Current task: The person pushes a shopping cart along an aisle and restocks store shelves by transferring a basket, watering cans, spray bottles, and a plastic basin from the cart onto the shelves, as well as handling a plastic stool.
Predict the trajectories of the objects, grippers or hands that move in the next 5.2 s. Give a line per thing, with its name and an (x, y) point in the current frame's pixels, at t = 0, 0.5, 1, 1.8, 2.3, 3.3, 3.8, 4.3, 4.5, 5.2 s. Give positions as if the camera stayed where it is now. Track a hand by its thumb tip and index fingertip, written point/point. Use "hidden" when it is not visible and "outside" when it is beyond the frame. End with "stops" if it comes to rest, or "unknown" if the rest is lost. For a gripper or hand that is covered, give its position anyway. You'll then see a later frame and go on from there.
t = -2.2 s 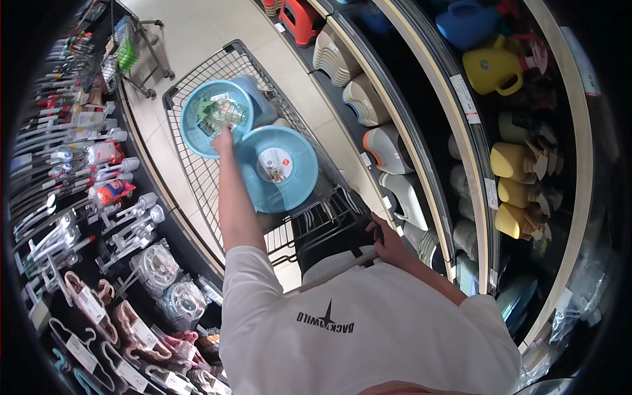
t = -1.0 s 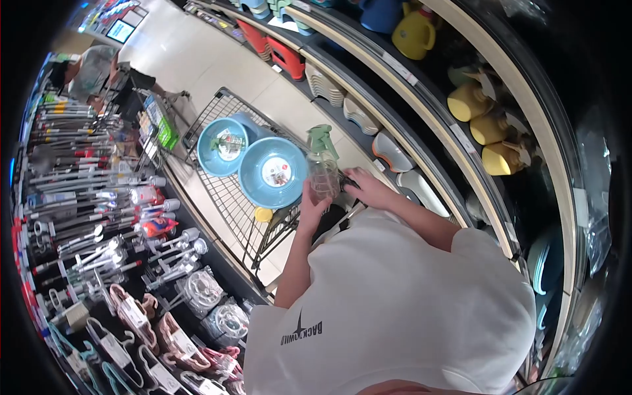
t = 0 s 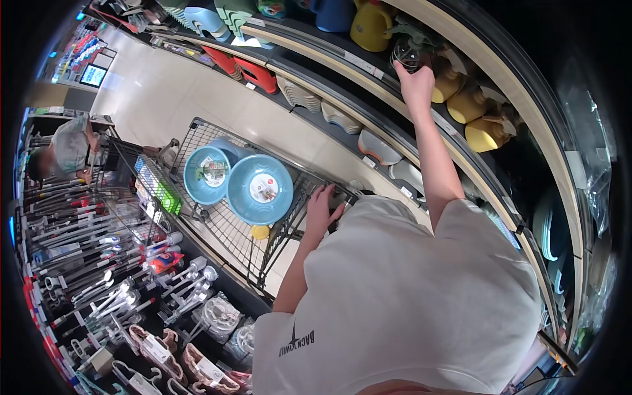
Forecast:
clear spray bottle with green trigger: (409, 52) (411, 48) (401, 41) (401, 41) (401, 41) (401, 41) (401, 41) (401, 41) hidden hidden
clear spray bottle with green trigger: (211, 171) (211, 171) (211, 171) (211, 171) (218, 167) (240, 161) (301, 168) (338, 116) (379, 62) (394, 45)
left hand: (343, 206)/(332, 186) (343, 205)/(333, 184) (342, 205)/(333, 184) (227, 181)/(223, 182) (233, 157)/(227, 168) (261, 171)/(249, 166) (322, 191)/(301, 171) (328, 195)/(309, 171) (327, 215)/(323, 202) (316, 215)/(317, 210)
right hand: (393, 61)/(408, 62) (394, 47)/(420, 43) (390, 71)/(402, 67) (334, 185)/(332, 180) (345, 190)/(339, 181) (342, 177)/(336, 168) (326, 179)/(323, 162) (331, 141)/(343, 121) (361, 86)/(381, 71) (375, 66)/(395, 71)

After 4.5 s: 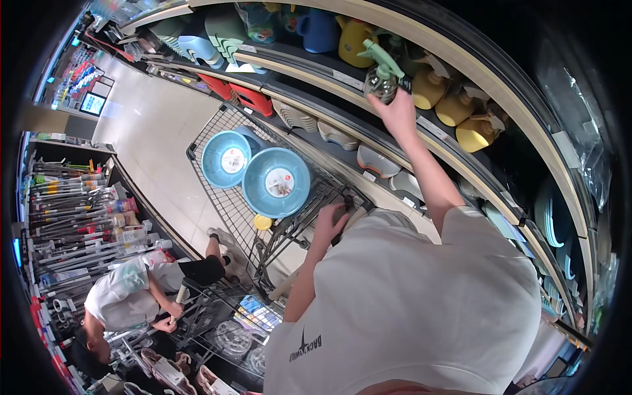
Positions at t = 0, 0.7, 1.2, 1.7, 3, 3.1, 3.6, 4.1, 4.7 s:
clear spray bottle with green trigger: (382, 78) (390, 63) stops
yellow spray bottle: (263, 222) (263, 222) (263, 222) (263, 222) (263, 222) (263, 222) (263, 222) (263, 222) (291, 235)
metal wire shopping cart: (267, 191) (267, 191) (267, 191) (267, 191) (267, 191) (267, 191) (292, 210) (303, 205) (297, 207)
left hand: (345, 216)/(341, 204) (335, 217)/(335, 213) (335, 216)/(335, 212) (329, 216)/(329, 213) (293, 264)/(292, 263) (298, 267)/(296, 266) (280, 263)/(279, 261) (302, 241)/(281, 230) (302, 231)/(285, 232)
right hand: (371, 97)/(384, 85) (378, 82)/(394, 85) (371, 97)/(379, 79) (353, 116)/(348, 104) (329, 217)/(327, 214) (333, 221)/(331, 219) (361, 239)/(364, 237) (377, 244)/(382, 242) (377, 242)/(383, 242)

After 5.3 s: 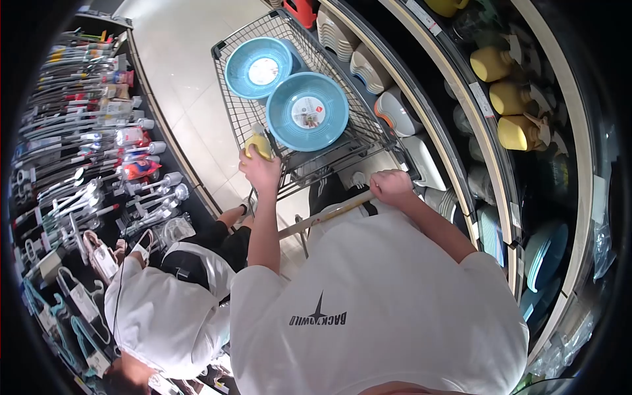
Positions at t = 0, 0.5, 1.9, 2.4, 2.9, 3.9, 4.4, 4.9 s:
yellow spray bottle: (258, 147) (323, 177) (534, 167) (529, 158) stops
metal wire shopping cart: (299, 117) (299, 117) (299, 117) (299, 117) (299, 117) (300, 123) (311, 145) (321, 188)
left hand: (271, 159)/(252, 145) (299, 210)/(319, 178) (354, 190)/(353, 182) (356, 190)/(355, 184) (352, 192)/(351, 186) (307, 216)/(303, 226) (320, 239)/(315, 247) (331, 279)/(328, 282)
right hand: (374, 183)/(379, 184) (368, 194)/(363, 164) (520, 162)/(533, 177) (517, 156)/(524, 170) (507, 178)/(527, 179) (364, 192)/(371, 189) (377, 219)/(383, 215) (384, 257)/(388, 253)

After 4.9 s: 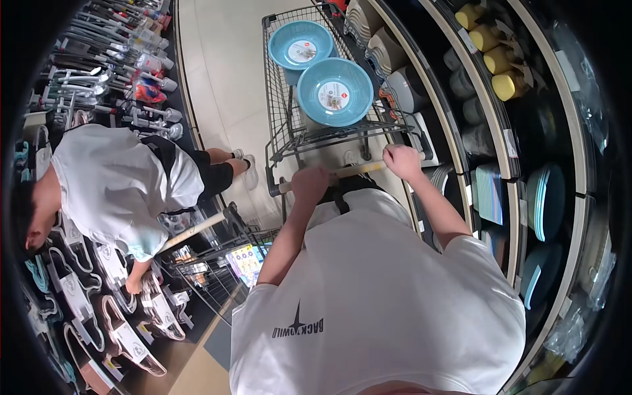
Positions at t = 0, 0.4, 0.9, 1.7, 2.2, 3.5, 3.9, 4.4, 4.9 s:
light blue plastic basket: (300, 45) (300, 45) (300, 45) (300, 45) (309, 105) (459, 149) (531, 180) (552, 199) (550, 208)
metal wire shopping cart: (328, 99) (333, 122) (348, 151) (375, 194) (361, 163) (361, 163) (361, 163) (361, 163) (374, 181)
left hand: (324, 169)/(317, 179) (330, 202)/(324, 208) (336, 229)/(330, 235) (347, 241)/(343, 243) (313, 135)/(301, 133) (436, 207)/(424, 175) (528, 240)/(519, 209) (559, 236)/(558, 213) (548, 247)/(548, 227)
right hand: (386, 152)/(389, 155) (391, 184)/(394, 187) (400, 215)/(403, 217) (414, 261)/(417, 261) (414, 247)/(418, 248) (392, 235)/(395, 232) (415, 264)/(414, 254) (414, 271)/(411, 262) (413, 261)/(409, 252)

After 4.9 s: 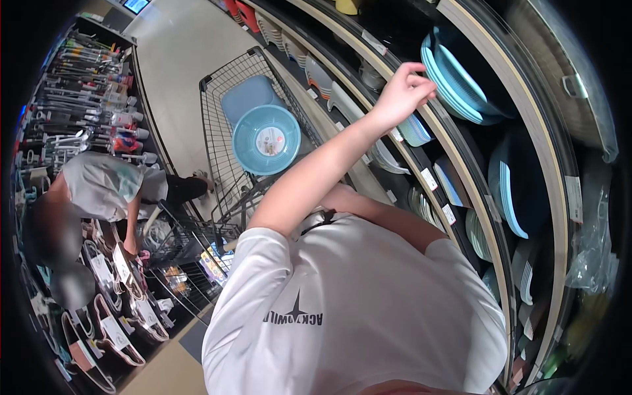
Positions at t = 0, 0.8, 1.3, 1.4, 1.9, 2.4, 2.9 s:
light blue plastic basin: (267, 140) (267, 140) (267, 140) (267, 140) (267, 140) (282, 168) (280, 164)
metal wire shopping cart: (262, 141) (265, 155) (273, 168) (273, 169) (277, 179) (269, 170) (269, 170)
left hand: (433, 84)/(424, 68) (272, 226)/(272, 228) (291, 248)/(289, 248) (293, 250)/(291, 249) (259, 217)/(252, 213) (273, 200)/(274, 201) (259, 204)/(259, 200)
right hand: (320, 203)/(314, 195) (329, 212)/(325, 205) (343, 226)/(344, 220) (344, 227)/(346, 221) (354, 242)/(356, 237) (351, 236)/(354, 234) (344, 240)/(345, 232)

